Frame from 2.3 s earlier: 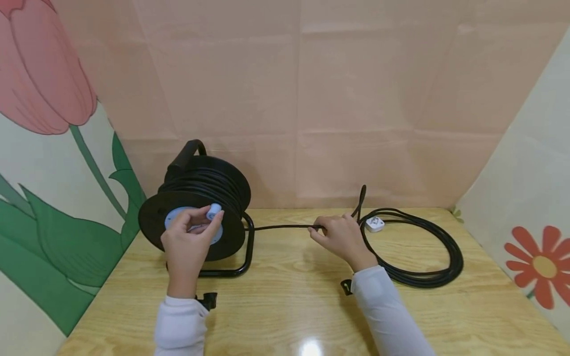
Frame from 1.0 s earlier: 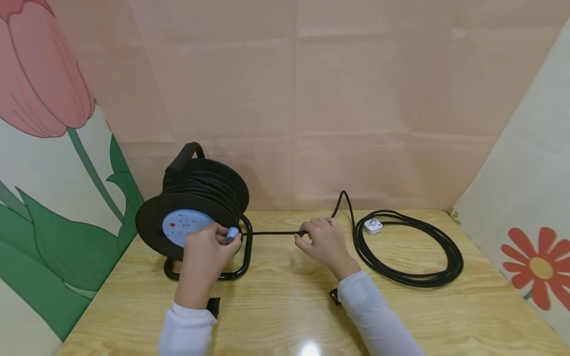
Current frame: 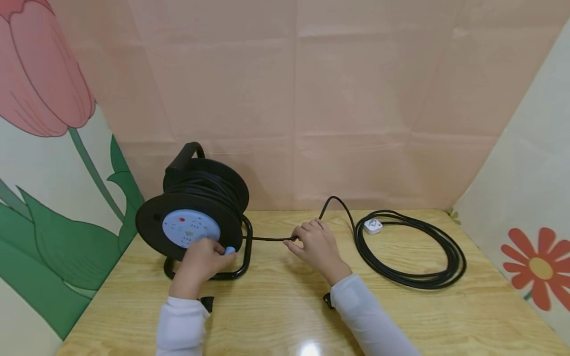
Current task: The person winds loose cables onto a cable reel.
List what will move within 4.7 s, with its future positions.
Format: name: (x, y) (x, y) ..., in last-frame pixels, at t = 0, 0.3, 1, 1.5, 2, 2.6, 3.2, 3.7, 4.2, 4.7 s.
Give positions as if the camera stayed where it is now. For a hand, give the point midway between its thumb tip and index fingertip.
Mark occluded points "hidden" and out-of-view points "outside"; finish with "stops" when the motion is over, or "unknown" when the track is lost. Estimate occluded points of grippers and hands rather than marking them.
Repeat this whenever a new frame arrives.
left hand: (245, 259) (241, 264) (232, 269) (226, 271) (218, 272) (206, 268) (194, 263) (187, 259) (180, 254) unknown
right hand: (305, 241) (300, 252) (292, 262) (317, 240) (332, 233) (336, 240) (331, 239) (324, 242) (320, 245) unknown

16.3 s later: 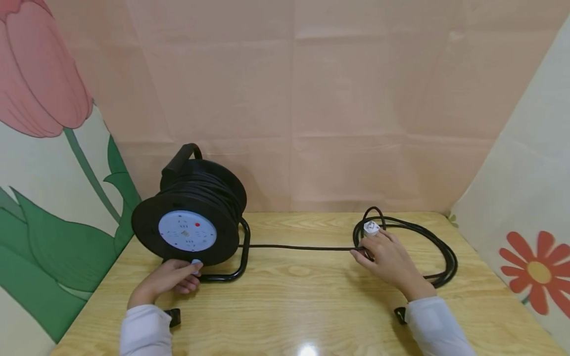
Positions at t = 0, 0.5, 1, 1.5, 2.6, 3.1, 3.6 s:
left hand: (214, 272) (208, 271) (196, 268) (186, 261) (167, 248) (160, 242) (156, 235)
right hand: (371, 254) (365, 247) (350, 241) (338, 234) (319, 247) (315, 246) (311, 250)

